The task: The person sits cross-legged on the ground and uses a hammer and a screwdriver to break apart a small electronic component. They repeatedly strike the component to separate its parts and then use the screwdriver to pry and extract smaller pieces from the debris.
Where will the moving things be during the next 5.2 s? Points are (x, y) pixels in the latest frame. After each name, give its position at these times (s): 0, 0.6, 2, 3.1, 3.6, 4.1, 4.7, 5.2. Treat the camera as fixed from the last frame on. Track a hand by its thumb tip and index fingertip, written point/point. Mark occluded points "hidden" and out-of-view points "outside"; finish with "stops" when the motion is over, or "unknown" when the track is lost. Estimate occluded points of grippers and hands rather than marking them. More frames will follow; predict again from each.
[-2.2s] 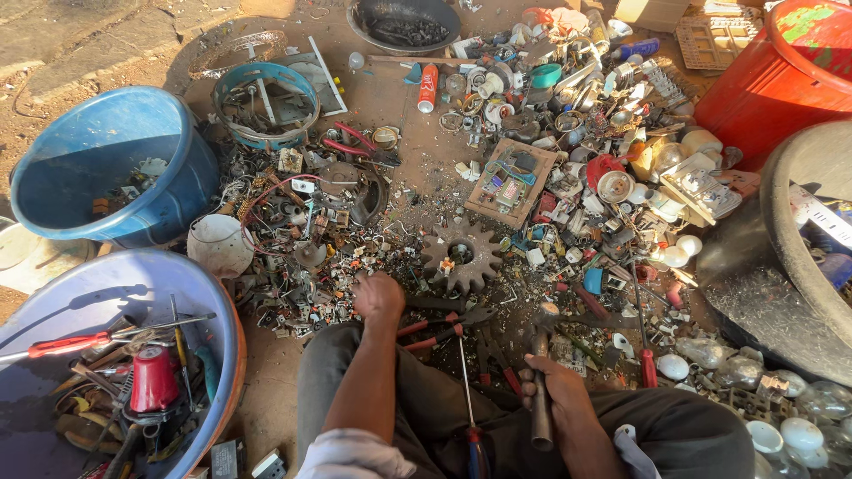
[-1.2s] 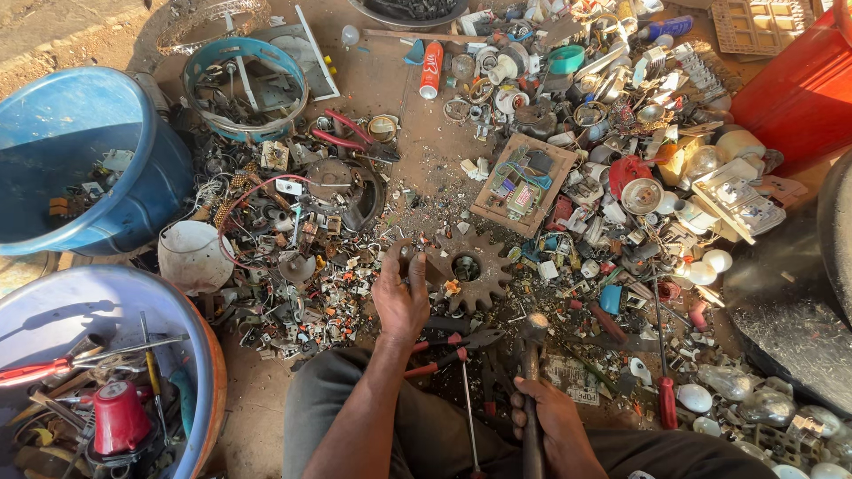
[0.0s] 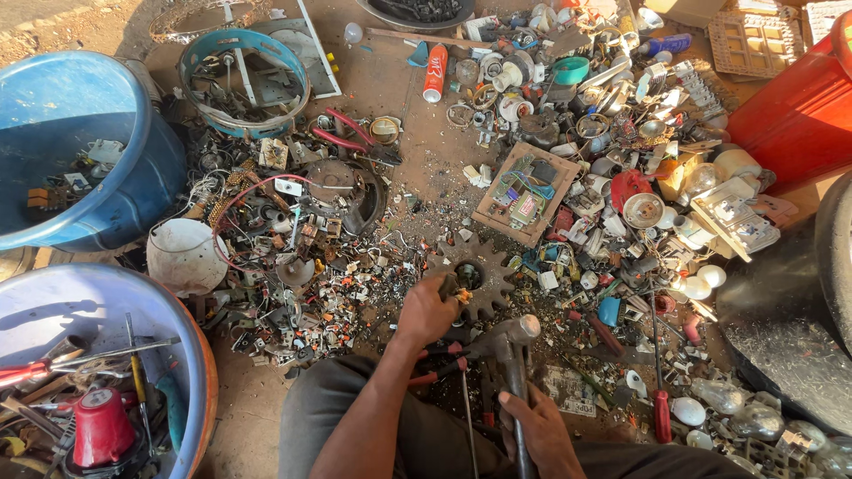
metal-handled hammer: (514, 383) (661, 379) (546, 348) (535, 364) (533, 364) (531, 363) (528, 359) (578, 341)
flat metal chisel: (449, 285) (359, 258) (409, 231) (457, 250) (458, 291) (456, 265) (478, 268) (469, 268)
left hand: (448, 296)/(449, 281) (380, 254)/(373, 247) (411, 240)/(427, 235) (472, 252)/(468, 267) (467, 308)/(457, 287) (467, 257)/(460, 282) (495, 260)/(484, 288) (500, 268)/(497, 281)
right hand: (502, 394)/(505, 397) (569, 387)/(551, 356) (544, 350)/(534, 375) (529, 365)/(521, 388) (530, 361)/(524, 386) (527, 361)/(524, 386) (526, 361)/(521, 386) (568, 357)/(557, 368)

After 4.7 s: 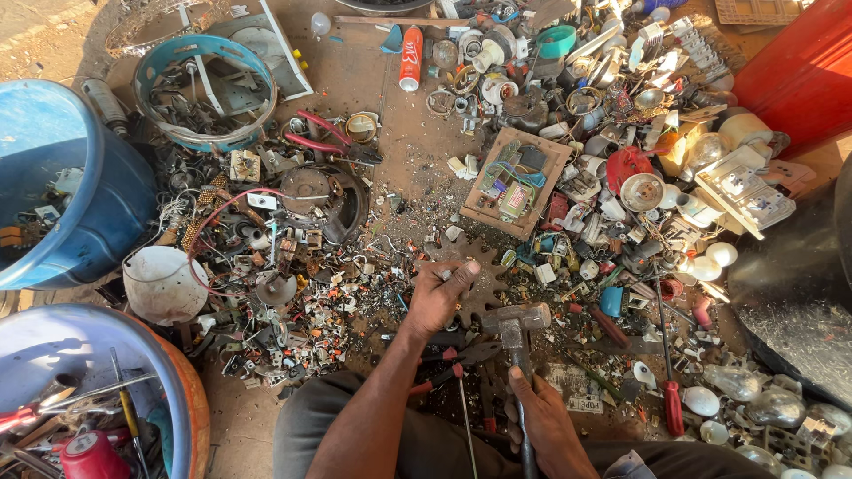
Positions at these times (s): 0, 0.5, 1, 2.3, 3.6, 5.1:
metal-handled hammer: (519, 365) (563, 354) (520, 291) (508, 294) (721, 353) (839, 384)
flat metal chisel: (459, 274) (452, 274) (456, 276) hidden (476, 289) (479, 294)
left hand: (476, 265)/(467, 295) (483, 272)/(482, 285) (480, 279)/(485, 280) (485, 289)/(490, 287) (498, 292)/(495, 292) (500, 295)/(502, 295)
right hand: (516, 368)/(513, 393) (552, 372)/(542, 381) (511, 325)/(537, 336) (506, 318)/(537, 334) (530, 342)/(544, 339) (545, 367)/(556, 351)

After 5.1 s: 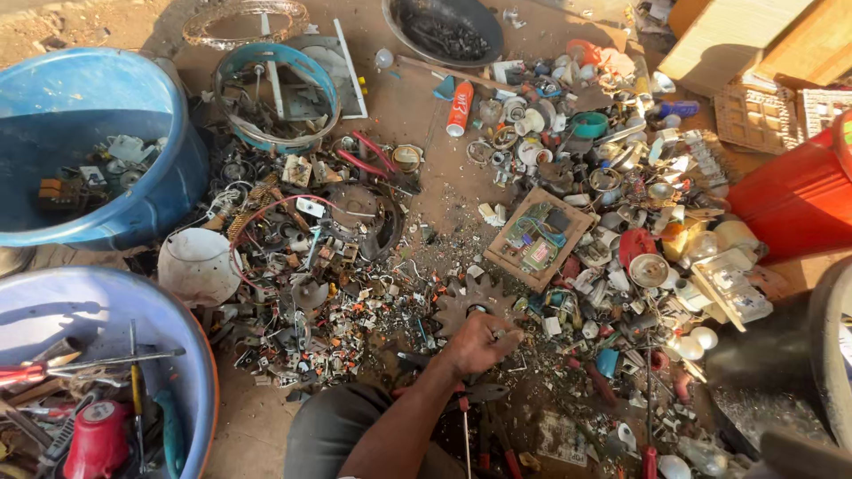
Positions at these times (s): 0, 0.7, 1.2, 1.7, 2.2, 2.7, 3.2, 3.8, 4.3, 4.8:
metal-handled hammer: (805, 455) (632, 383) (529, 396) (531, 390) stops
flat metal chisel: (498, 334) (465, 310) (450, 351) (478, 443) outside outside (459, 455) (450, 443) (455, 451) (452, 442)
small copper-coil electronic component: hidden (476, 343) (476, 343) (500, 443) (505, 450) (494, 437) (483, 439) (475, 422) stops
left hand: (519, 339)/(518, 338) (461, 280)/(451, 305) (416, 303)/(435, 329) (438, 366)/(452, 401) outside outside (487, 470)/(497, 461) (479, 454)/(487, 444) (482, 466)/(490, 453) (478, 456)/(486, 446)
right hand: (554, 410)/(563, 398) (607, 393)/(594, 387) (516, 406)/(528, 402) outside/(496, 451) outside/(510, 458) outside/(502, 464) outside/(493, 468) outside/(490, 460) (493, 476)/(479, 458) (490, 461)/(477, 445)

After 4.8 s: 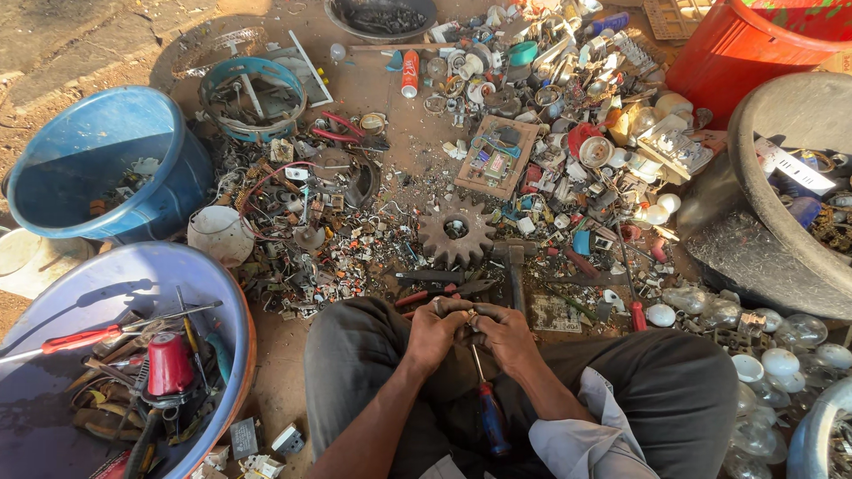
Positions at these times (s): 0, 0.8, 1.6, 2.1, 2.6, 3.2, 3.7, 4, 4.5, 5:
flat metal chisel: (441, 309) (440, 300) (448, 297) (441, 293) (438, 293) (436, 292) (437, 292) (435, 292) (441, 343) (439, 345)
left hand: (463, 314)/(470, 307) (467, 305)/(471, 301) (469, 289)/(468, 294) (458, 287)/(462, 300) (462, 287)/(463, 303) (467, 288)/(462, 302) (470, 290)/(460, 303) (466, 286)/(458, 300) (466, 294)/(457, 304) (469, 298)/(458, 309)
right hand: (475, 318)/(464, 311) (478, 308)/(466, 302) (477, 304)/(476, 298) (474, 307)/(469, 304) (471, 302)/(470, 299) (468, 307)/(467, 302) (472, 306)/(468, 302) (476, 304)/(473, 291) (468, 315)/(464, 305) (465, 318)/(469, 311)

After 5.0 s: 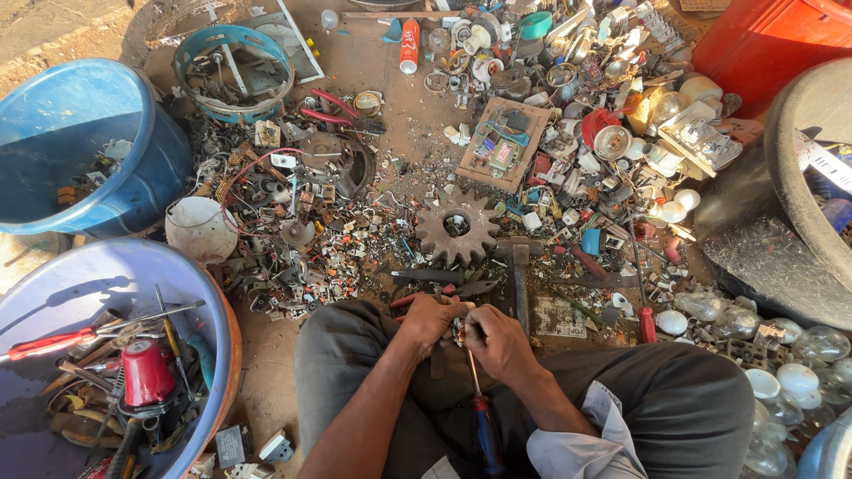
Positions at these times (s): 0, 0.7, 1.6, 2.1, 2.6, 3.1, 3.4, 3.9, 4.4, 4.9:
flat metal chisel: (437, 354) (440, 296) (437, 294) (444, 298) (440, 295) (448, 336) (454, 341) (455, 344) (452, 309) (459, 311)
small copper-coil electronic component: (461, 327) (468, 321) (463, 315) (470, 319) (473, 307) (475, 311) stops
left hand: (471, 304)/(458, 315) (470, 296)/(457, 312) (466, 294)/(454, 306) (473, 299)/(466, 310) (467, 293)/(466, 300) (474, 300)/(479, 302) (468, 300)/(477, 306) (468, 301)/(475, 308) (482, 312)/(488, 300) (479, 316)/(486, 307)
right hand: (465, 329)/(470, 322) (472, 319)/(471, 308) (470, 316)/(468, 307) (479, 315)/(478, 314) (487, 306)/(488, 292) (480, 308)/(479, 303) (486, 309)/(483, 306) (484, 318)/(485, 311) stops

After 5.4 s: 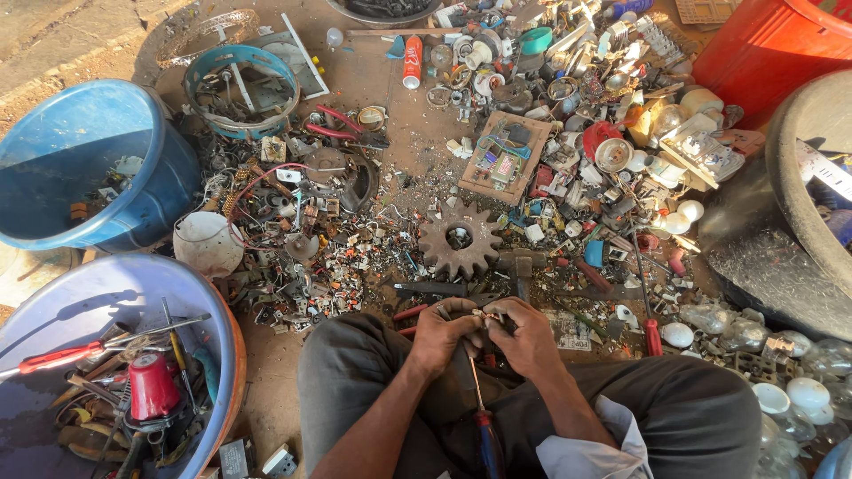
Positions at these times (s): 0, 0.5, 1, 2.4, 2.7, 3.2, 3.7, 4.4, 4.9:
flat metal chisel: (462, 362) (461, 350) (457, 363) (460, 353) (453, 353) (451, 346) (449, 343) (450, 308) (447, 326)
small copper-coil electronic component: (486, 318) (485, 323) (483, 322) (486, 311) (490, 312) (493, 316) stops
left hand: (476, 318)/(476, 309) (484, 323)/(488, 319) (479, 317)/(482, 322) (456, 301)/(459, 296) (454, 302)/(466, 297) (444, 294)/(455, 292) (441, 292)/(454, 290) (475, 307)/(471, 313) (461, 296)/(457, 305)
right hand: (488, 322)/(488, 309) (492, 322)/(489, 318) (491, 321)/(488, 323) (508, 305)/(501, 303) (509, 302)/(502, 301) (505, 304)/(498, 302) (509, 300)/(504, 300) (512, 298)/(507, 297) (511, 306)/(496, 299)

